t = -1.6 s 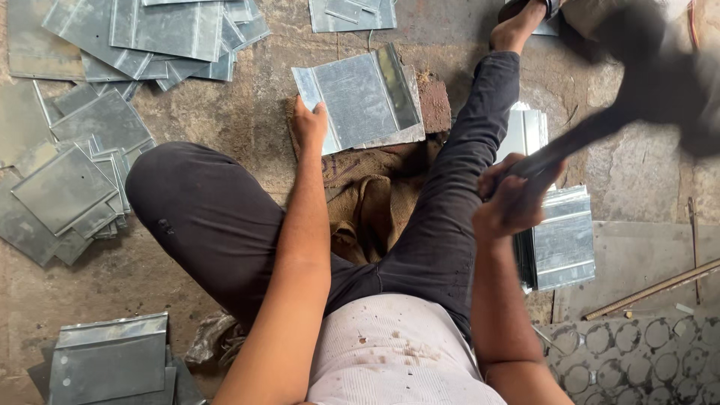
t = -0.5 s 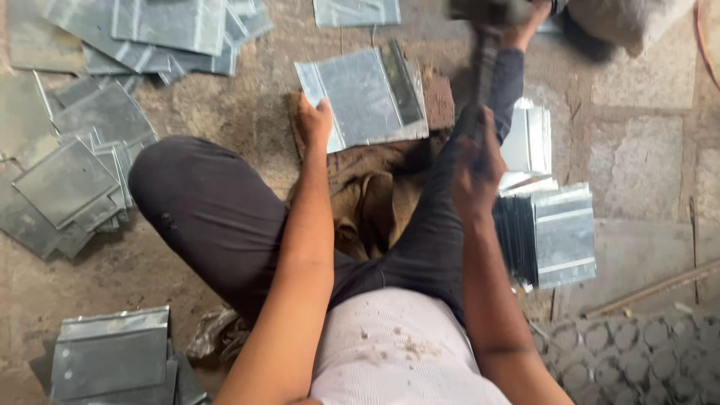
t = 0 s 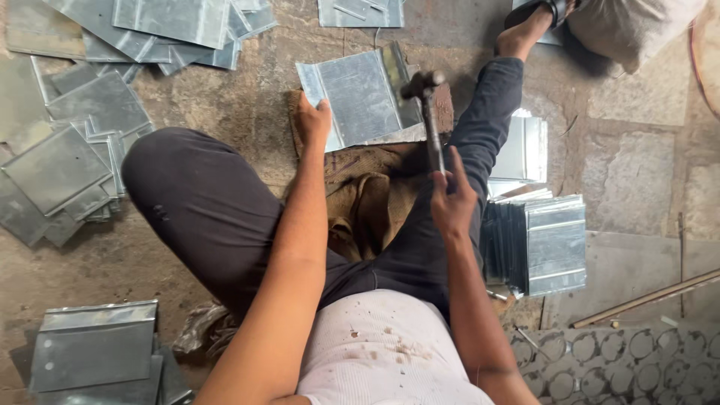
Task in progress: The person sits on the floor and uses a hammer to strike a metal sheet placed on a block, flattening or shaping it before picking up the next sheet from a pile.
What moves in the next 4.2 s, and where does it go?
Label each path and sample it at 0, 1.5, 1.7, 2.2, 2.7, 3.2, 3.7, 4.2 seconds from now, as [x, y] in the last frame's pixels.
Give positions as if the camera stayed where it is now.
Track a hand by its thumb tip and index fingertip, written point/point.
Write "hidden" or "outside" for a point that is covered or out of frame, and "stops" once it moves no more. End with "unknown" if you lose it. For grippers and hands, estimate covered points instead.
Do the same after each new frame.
ball-peen hammer: [431, 126] [456, 167] [458, 169] [461, 173] [460, 163] [529, 181] stops
galvanized metal sheet with creased edges: [358, 97] [399, 119] [395, 130] [389, 136] [385, 129] [393, 125] [395, 121] [385, 118]
left hand: [326, 104]/[304, 96] [336, 139]/[344, 117] [331, 144]/[342, 116] [302, 137]/[289, 133] [359, 138]/[318, 131] [364, 135]/[323, 125] [367, 132]/[328, 126] [360, 131]/[328, 126]
right hand: [444, 181]/[460, 153] [439, 196]/[455, 176] [445, 192]/[456, 175] [465, 189]/[456, 178] [450, 194]/[465, 170] outside outside [401, 165]/[421, 140]

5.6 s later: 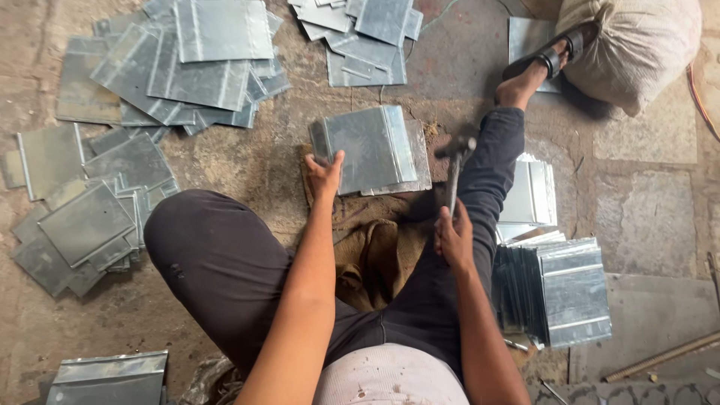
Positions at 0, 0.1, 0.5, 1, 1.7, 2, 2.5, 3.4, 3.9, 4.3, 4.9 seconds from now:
ball-peen hammer: [453, 186] [456, 183] [410, 199] [556, 282] [537, 262] [449, 196] [534, 253] [425, 194] [704, 306] [477, 150] [425, 169]
galvanized metal sheet with creased edges: [362, 149] [363, 150] [362, 147] [363, 144] [367, 146] [367, 143] [365, 148] [367, 154] [378, 159] [371, 148] [375, 147]
right hand: [445, 211]/[448, 201] [450, 215]/[451, 210] [423, 230]/[421, 236] [494, 265]/[478, 238] [461, 240]/[456, 230] [458, 244]/[451, 254] [465, 232]/[461, 227] [446, 226]/[452, 218] [626, 248]/[620, 234] [474, 222]/[477, 213] [448, 205]/[445, 211]

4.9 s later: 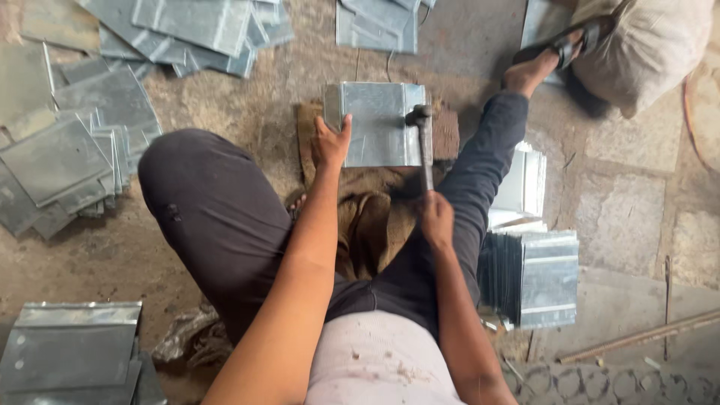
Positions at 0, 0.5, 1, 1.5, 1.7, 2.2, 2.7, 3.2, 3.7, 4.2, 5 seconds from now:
ball-peen hammer: [425, 155] [648, 269] [511, 114] [418, 136] [467, 106] [426, 137] [434, 134] [440, 182] [425, 179] [420, 184] [446, 188]
galvanized metal sheet with creased edges: [375, 124] [375, 133] [372, 132] [371, 129] [377, 133] [376, 135] [376, 133] [373, 140] [378, 126] [356, 126] [358, 120]
left hand: [350, 116]/[324, 120] [348, 121]/[318, 121] [345, 124]/[325, 132] [345, 126]/[323, 132] [351, 126]/[320, 124] [349, 125]/[319, 124] [347, 125]/[316, 131] [341, 127]/[315, 137] [342, 118]/[305, 125] [333, 117]/[301, 125] [328, 124]/[300, 129]
right hand: [438, 196]/[433, 201] [604, 246]/[591, 211] [495, 176]/[478, 184] [433, 170]/[428, 179] [468, 162]/[454, 173] [442, 160]/[438, 167] [435, 175]/[431, 188] [428, 210]/[424, 218] [425, 209]/[419, 224] [425, 218]/[417, 230] [434, 209]/[432, 223]

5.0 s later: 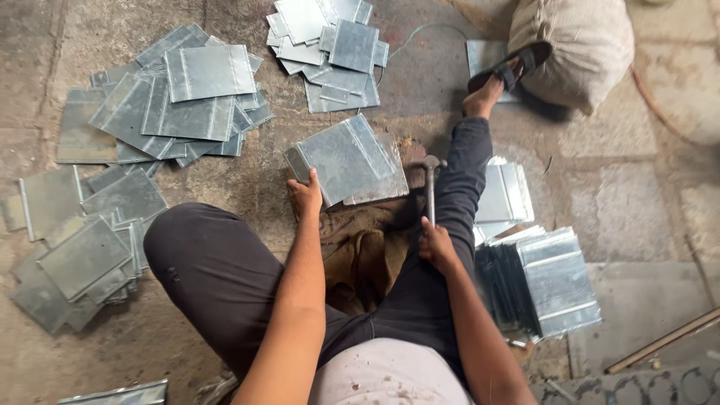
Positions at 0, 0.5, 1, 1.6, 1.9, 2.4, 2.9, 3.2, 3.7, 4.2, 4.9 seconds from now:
ball-peen hammer: [431, 197] [427, 201] [431, 205] [423, 197] [425, 195] [423, 193] [421, 182] [398, 194] [400, 199] [615, 219] [624, 202]
galvanized metal sheet with creased edges: [340, 160] [337, 164] [348, 179] [326, 170] [331, 167] [326, 161] [342, 155] [346, 147] [346, 147] [348, 145] [350, 150]
left hand: [314, 169]/[292, 180] [326, 183]/[281, 151] [319, 173]/[312, 182] [340, 200]/[333, 203] [339, 186]/[324, 183] [313, 185]/[275, 176] [337, 170]/[286, 162] [342, 166]/[294, 161] [332, 149]/[299, 157] stops
right hand: [426, 219]/[428, 232] [414, 227]/[418, 232] [418, 231]/[420, 236] [409, 223]/[415, 230] [414, 219]/[415, 224] [420, 210]/[407, 215] [406, 216]/[413, 216] [392, 226]/[399, 231] [393, 227]/[406, 236] [481, 203]/[486, 210] [582, 178]/[582, 185]

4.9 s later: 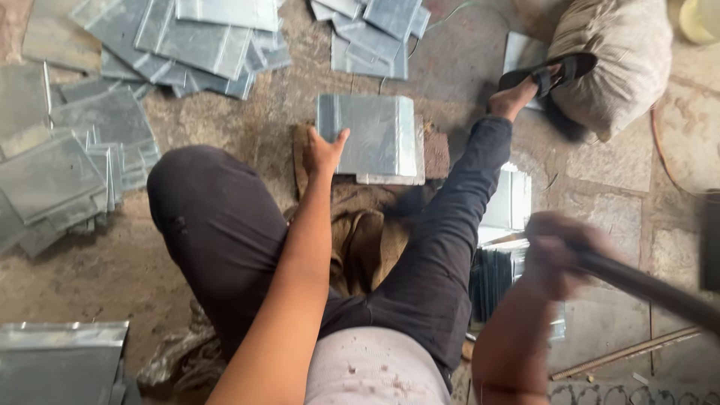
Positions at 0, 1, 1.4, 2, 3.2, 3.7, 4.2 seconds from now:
ball-peen hammer: [641, 283] [551, 283] [520, 155] [453, 167] [630, 261] [593, 154] [431, 147]
galvanized metal sheet with creased edges: [367, 135] [365, 135] [365, 135] [367, 141] [371, 144] [371, 145] [372, 151]
left hand: [347, 129]/[314, 128] [347, 134]/[312, 132] [346, 134]/[312, 133] [348, 138]/[313, 136] [352, 145]/[311, 138] [353, 146]/[316, 142] [356, 148]/[319, 142]
right hand: [607, 247]/[605, 255] [503, 223]/[509, 231] [483, 204]/[489, 218] [445, 202]/[433, 209] [579, 238]/[550, 202] [569, 189]/[537, 177] [439, 179]/[429, 193]

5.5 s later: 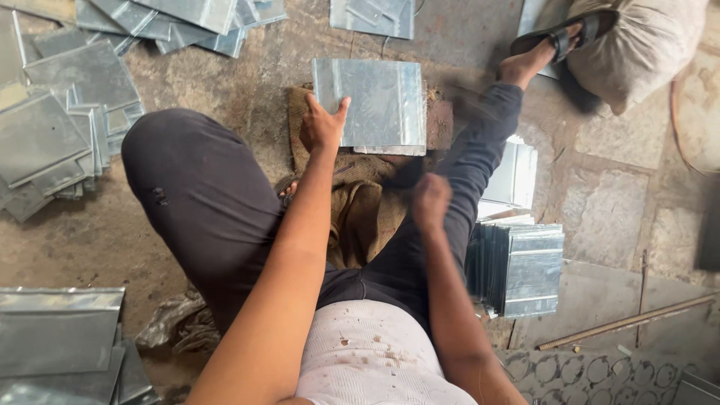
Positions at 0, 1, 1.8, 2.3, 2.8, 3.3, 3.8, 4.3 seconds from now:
ball-peen hammer: [456, 146] [484, 112] [535, 155] [471, 147] [432, 170] [446, 156] [445, 172] [441, 188]
galvanized metal sheet with creased edges: [368, 104] [369, 90] [368, 97] [366, 85] [363, 90] [347, 86] outside outside
left hand: [348, 101]/[310, 98] [350, 91]/[314, 91] [347, 88]/[304, 81] [344, 85]/[307, 83] [339, 88]/[305, 89] [294, 83]/[293, 84] [242, 38]/[234, 35] [329, 107]/[327, 106]
right hand: [433, 176]/[428, 181] [464, 172]/[468, 170] [483, 200]/[483, 191] [451, 193]/[446, 196] [431, 197]/[425, 202] [437, 182]/[446, 180] [436, 206]/[444, 194] [465, 238]/[480, 219]

